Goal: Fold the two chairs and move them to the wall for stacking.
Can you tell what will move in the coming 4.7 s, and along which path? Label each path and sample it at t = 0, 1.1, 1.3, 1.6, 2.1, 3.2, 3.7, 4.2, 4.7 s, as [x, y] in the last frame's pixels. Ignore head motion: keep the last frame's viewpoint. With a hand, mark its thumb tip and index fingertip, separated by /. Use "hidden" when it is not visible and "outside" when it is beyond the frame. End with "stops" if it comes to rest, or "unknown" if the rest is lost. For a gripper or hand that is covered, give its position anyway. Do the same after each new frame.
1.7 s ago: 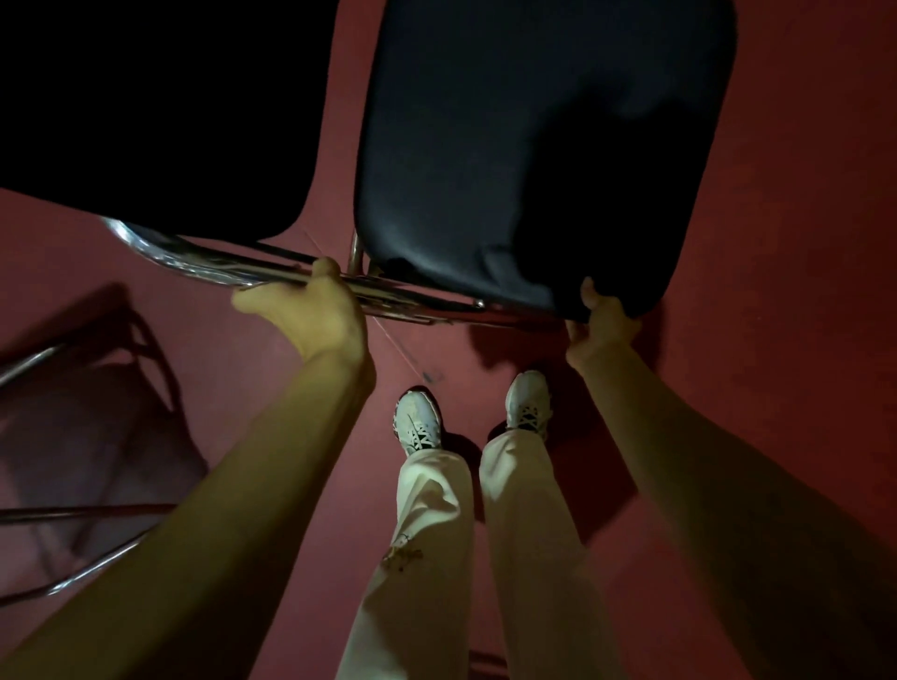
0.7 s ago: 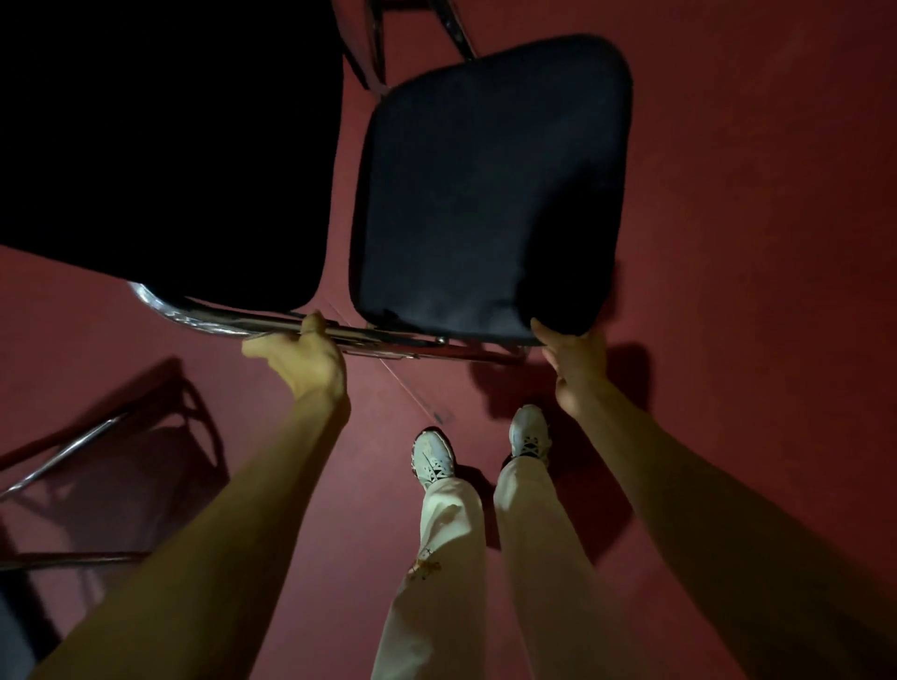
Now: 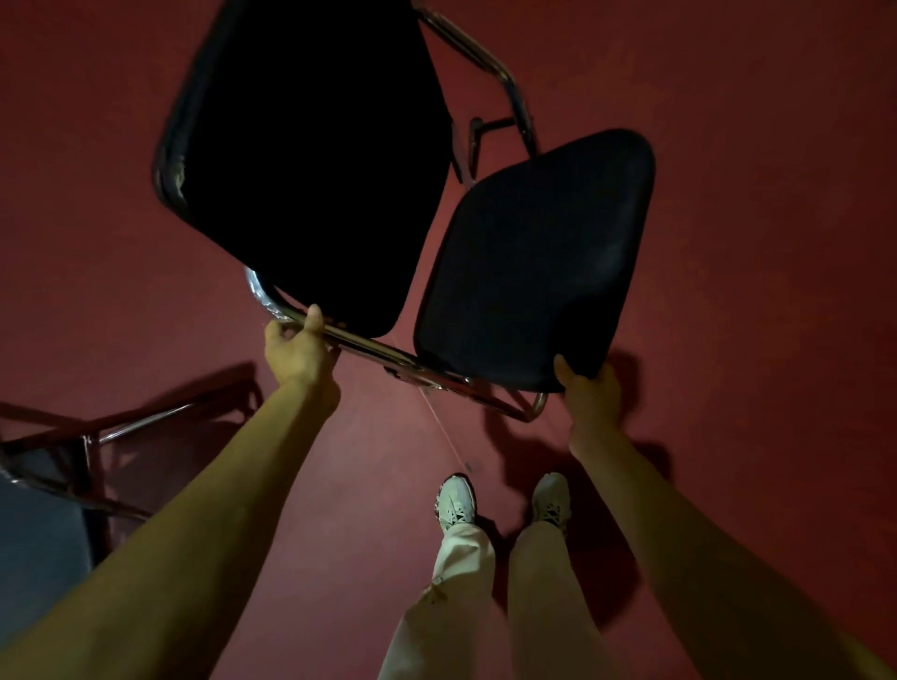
black padded folding chair with chrome frame: [413, 231] [431, 144] [423, 131] [406, 114] [386, 74] outside outside outside [675, 64]
left hand: [316, 310]/[311, 320] [298, 78]/[357, 144] [325, 88]/[334, 132] [367, 125]/[324, 99] [339, 67]/[306, 43] outside outside outside outside/[766, 100]
right hand: [555, 359]/[576, 352] [475, 299]/[496, 285] [463, 297]/[487, 287] [416, 281]/[455, 283] [415, 239]/[445, 244] [527, 30]/[527, 27] outside/[485, 1] outside [672, 21]/[638, 42]

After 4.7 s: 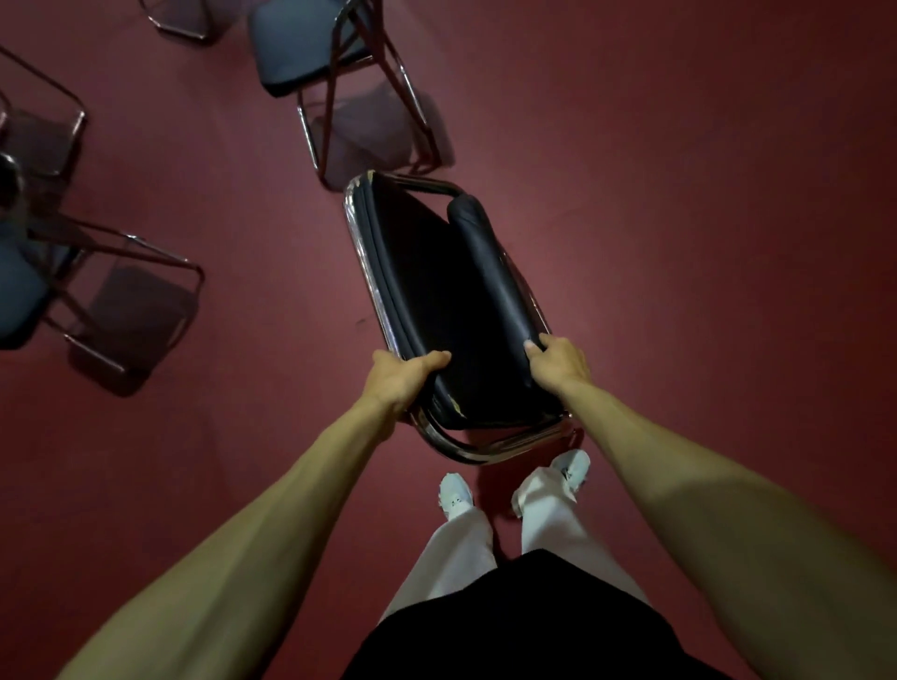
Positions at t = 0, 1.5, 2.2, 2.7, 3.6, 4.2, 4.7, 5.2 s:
black padded folding chair with chrome frame: [451, 311] outside outside outside outside outside hidden hidden
left hand: [451, 352]/[415, 368] outside outside outside outside outside outside unknown
right hand: [527, 344]/[540, 339] outside outside outside outside outside outside outside

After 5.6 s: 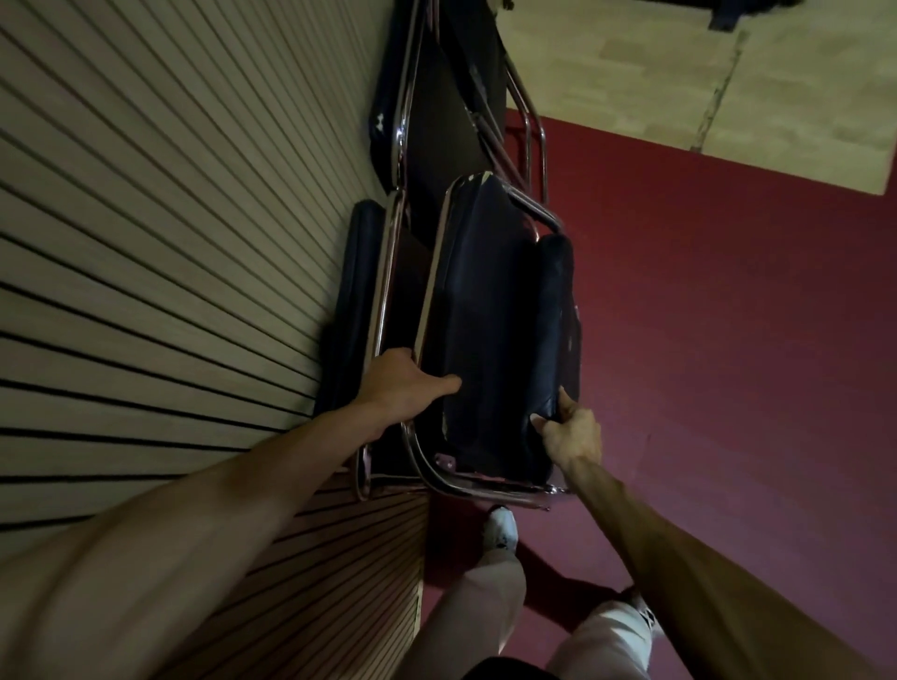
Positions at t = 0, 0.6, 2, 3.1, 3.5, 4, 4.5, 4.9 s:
black padded folding chair with chrome frame: [496, 336] [463, 333] [603, 433] hidden hidden hidden hidden hidden
left hand: [458, 379]/[435, 370] [437, 374]/[386, 390] outside unknown
right hand: [532, 417]/[557, 386] [507, 413]/[524, 379] outside unknown

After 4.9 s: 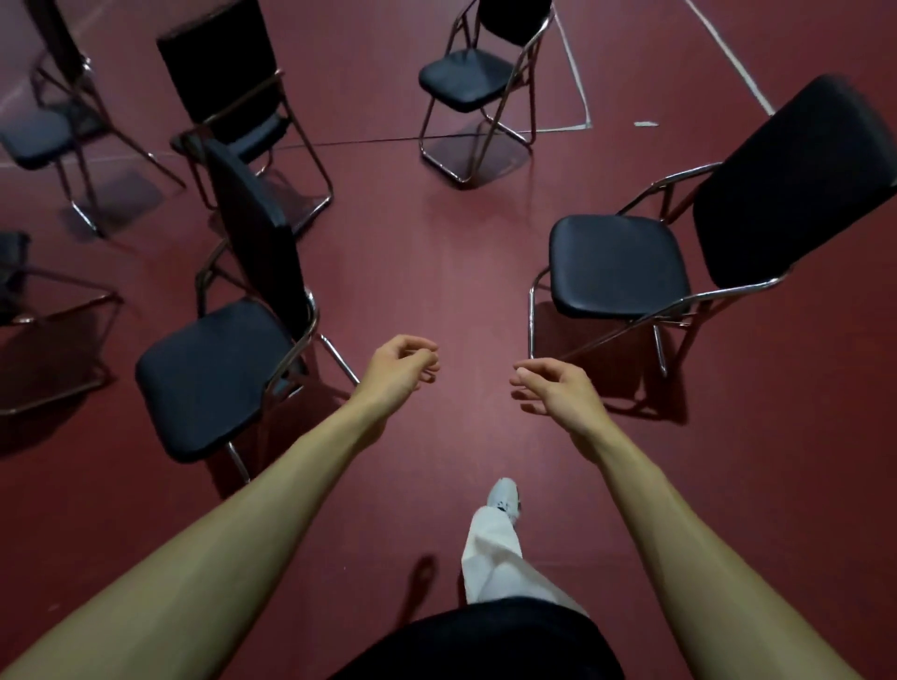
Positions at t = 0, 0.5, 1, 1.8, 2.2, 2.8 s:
left hand: [428, 357]/[435, 349] [521, 162]/[517, 153] [496, 61]/[496, 53] [638, 6]/[645, 6] [699, 7]/[705, 9] [712, 60]/[711, 69]
right hand: [519, 374]/[512, 369] [578, 192]/[571, 198] [541, 91]/[539, 95] [661, 57]/[660, 61] [708, 54]/[704, 56] [675, 105]/[680, 92]

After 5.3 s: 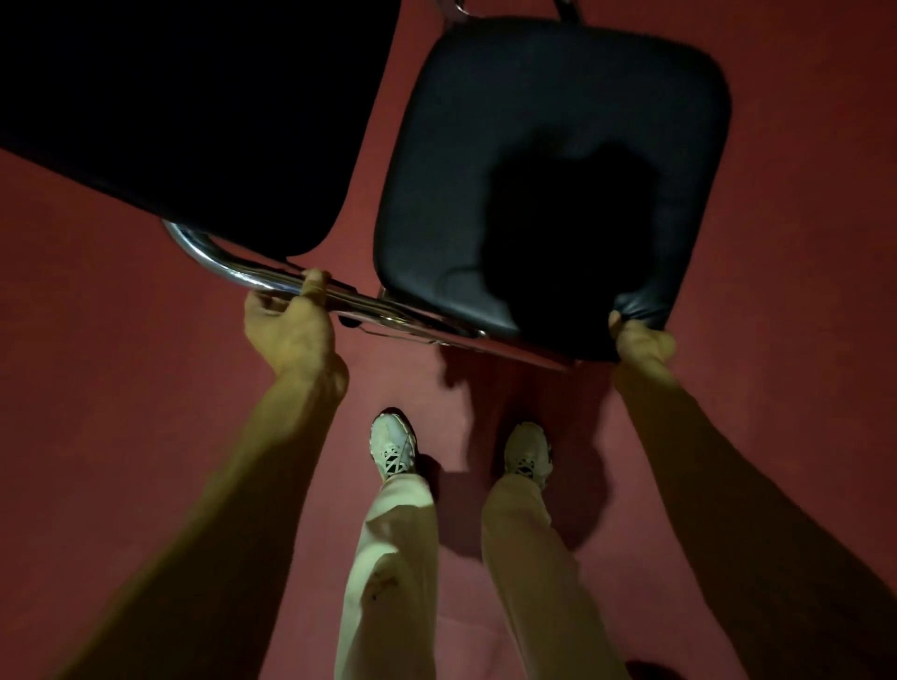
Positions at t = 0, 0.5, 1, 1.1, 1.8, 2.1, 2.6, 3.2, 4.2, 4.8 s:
black padded folding chair with chrome frame: hidden [329, 88] outside outside outside outside outside outside outside outside

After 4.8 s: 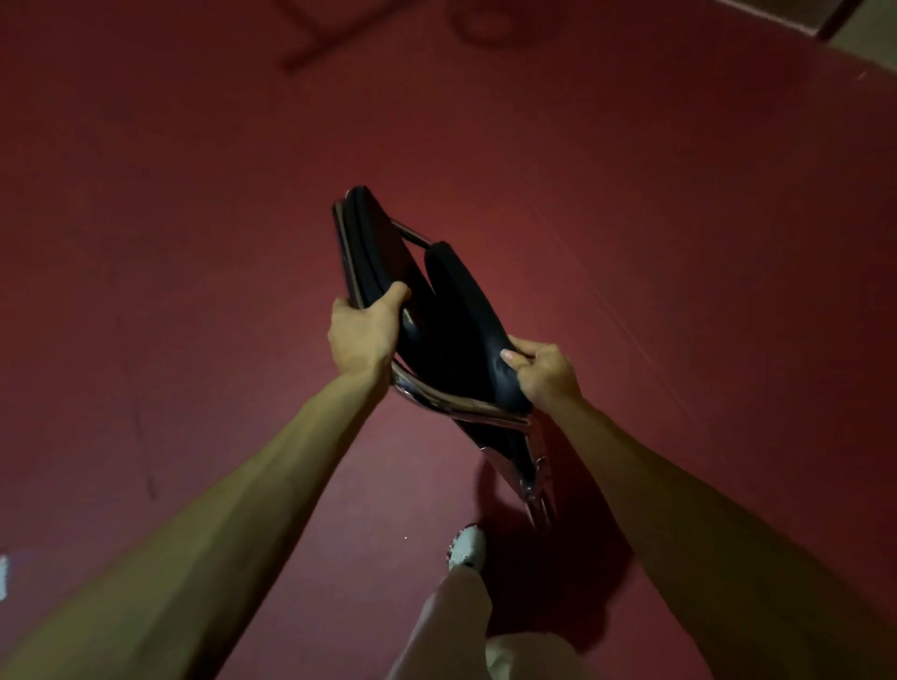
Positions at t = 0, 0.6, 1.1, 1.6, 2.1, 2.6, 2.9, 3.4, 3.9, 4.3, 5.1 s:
black padded folding chair with chrome frame: [435, 322] [513, 325] [601, 407] [749, 497] [815, 458] [860, 394] outside outside outside outside outside
left hand: [403, 285]/[378, 296] [510, 287]/[455, 325] [642, 404]/[628, 450] [863, 492]/[859, 505] outside outside outside outside outside outside outside
right hand: [504, 355]/[503, 337] [557, 344]/[544, 334] [640, 381]/[608, 359] [762, 416]/[746, 379] [863, 398]/[848, 397] [847, 326]/[825, 328] outside outside outside outside outside

